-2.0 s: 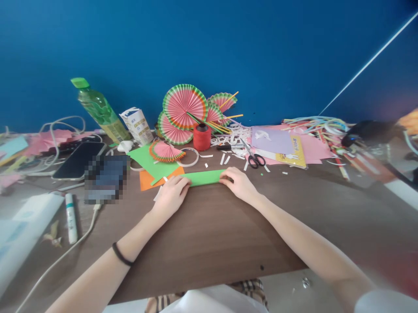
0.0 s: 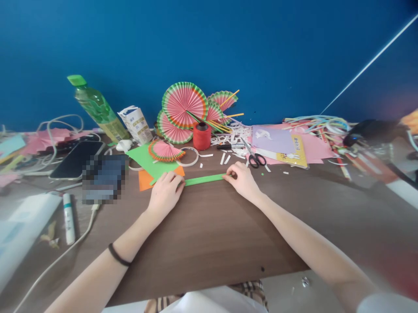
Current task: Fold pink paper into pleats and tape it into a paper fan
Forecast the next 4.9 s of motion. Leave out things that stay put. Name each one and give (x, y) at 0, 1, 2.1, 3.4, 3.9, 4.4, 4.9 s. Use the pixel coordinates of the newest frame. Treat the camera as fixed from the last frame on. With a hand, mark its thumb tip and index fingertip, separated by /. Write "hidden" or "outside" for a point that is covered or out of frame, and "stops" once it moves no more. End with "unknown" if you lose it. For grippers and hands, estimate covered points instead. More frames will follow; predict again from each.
thin white tape roll: (136, 164) (136, 164) (136, 164) (132, 156) (187, 168) (185, 169) (190, 164)
left hand: (183, 182)/(182, 186) (194, 197)/(198, 184) (187, 192)/(184, 188) (133, 160)/(135, 153) (191, 173)/(193, 158) (193, 178)/(189, 155) (193, 178)/(195, 168)
right hand: (223, 175)/(229, 177) (209, 198)/(198, 187) (219, 185)/(222, 188) (195, 179)/(197, 181) (202, 169)/(201, 169) (198, 175)/(195, 160) (195, 176)/(196, 157)

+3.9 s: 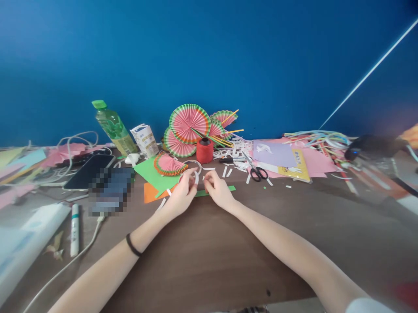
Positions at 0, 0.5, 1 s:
left hand: (195, 185)/(197, 170) (197, 190)/(194, 168) (197, 190)/(199, 180)
right hand: (206, 182)/(205, 181) (202, 187)/(199, 173) (199, 188)/(201, 170)

